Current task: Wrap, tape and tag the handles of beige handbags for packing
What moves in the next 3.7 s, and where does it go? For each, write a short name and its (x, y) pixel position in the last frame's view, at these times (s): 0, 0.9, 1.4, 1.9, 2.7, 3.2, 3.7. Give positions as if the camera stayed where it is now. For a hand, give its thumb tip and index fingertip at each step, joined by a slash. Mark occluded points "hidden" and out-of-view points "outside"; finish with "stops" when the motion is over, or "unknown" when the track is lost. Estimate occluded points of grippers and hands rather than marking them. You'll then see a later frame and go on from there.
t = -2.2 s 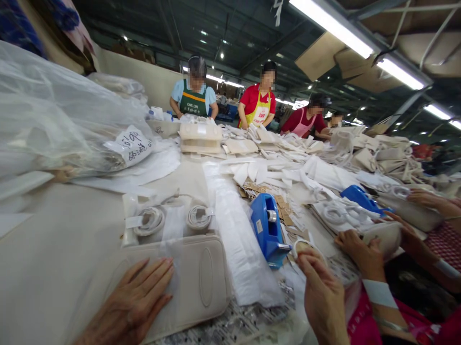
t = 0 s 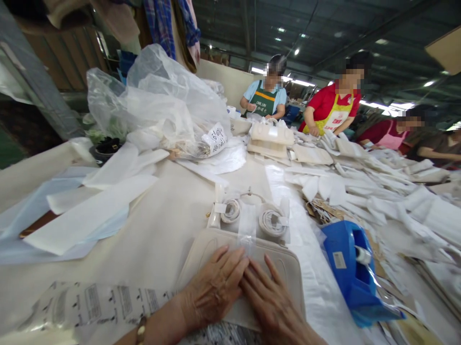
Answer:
piece of clear tape: hidden (411, 304) (405, 339) (334, 298) (243, 245) (244, 254) (248, 259)
left hand: (247, 287)/(250, 263) (245, 292)/(253, 271) (243, 292)/(251, 270) (249, 299)/(251, 271) (249, 298)/(249, 276) (254, 324)/(237, 289) (211, 255)/(210, 240)
right hand: (256, 291)/(239, 272) (423, 316)/(405, 315) (392, 343)/outside unknown

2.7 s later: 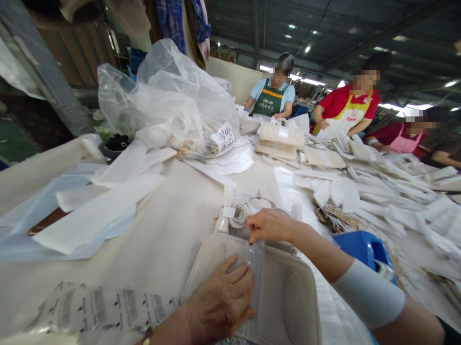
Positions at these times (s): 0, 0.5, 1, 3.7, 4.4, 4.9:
beige handbag: (254, 278) (254, 278) (259, 285) outside stops
piece of clear tape: (252, 254) (254, 265) (259, 271) hidden hidden hidden
left hand: (258, 312)/(258, 288) (264, 343)/(245, 301) (219, 265)/(218, 248) (352, 288)/(360, 281) outside (424, 340)/(396, 341)
right hand: (250, 236)/(254, 231) (249, 317)/(238, 291) (318, 341)/(323, 311) outside outside outside/(346, 288)

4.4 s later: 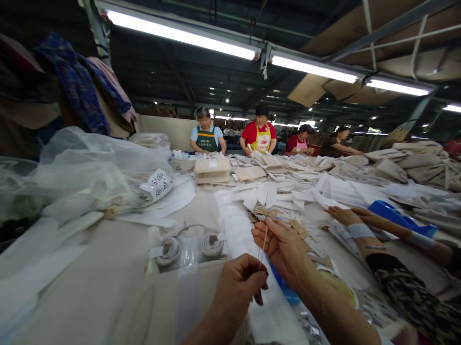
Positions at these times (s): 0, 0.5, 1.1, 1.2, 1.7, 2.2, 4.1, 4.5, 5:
hang tag with string loop: (262, 254) (221, 281) (212, 297) (210, 299) (209, 299) (212, 303) hidden hidden hidden
left hand: (267, 272)/(264, 275) (229, 266)/(229, 276) (208, 237)/(208, 246) (206, 237)/(206, 246) (209, 243)/(210, 251) (208, 246)/(211, 252) (208, 232)/(206, 231) (195, 237)/(201, 228) (196, 236)/(205, 231)
right hand: (263, 218)/(267, 223) (225, 270)/(211, 262) outside/(205, 305) outside/(204, 303) (204, 338)/(201, 305) (209, 339)/(206, 311) (215, 204)/(217, 209) (199, 224)/(202, 224) (199, 224)/(201, 226)

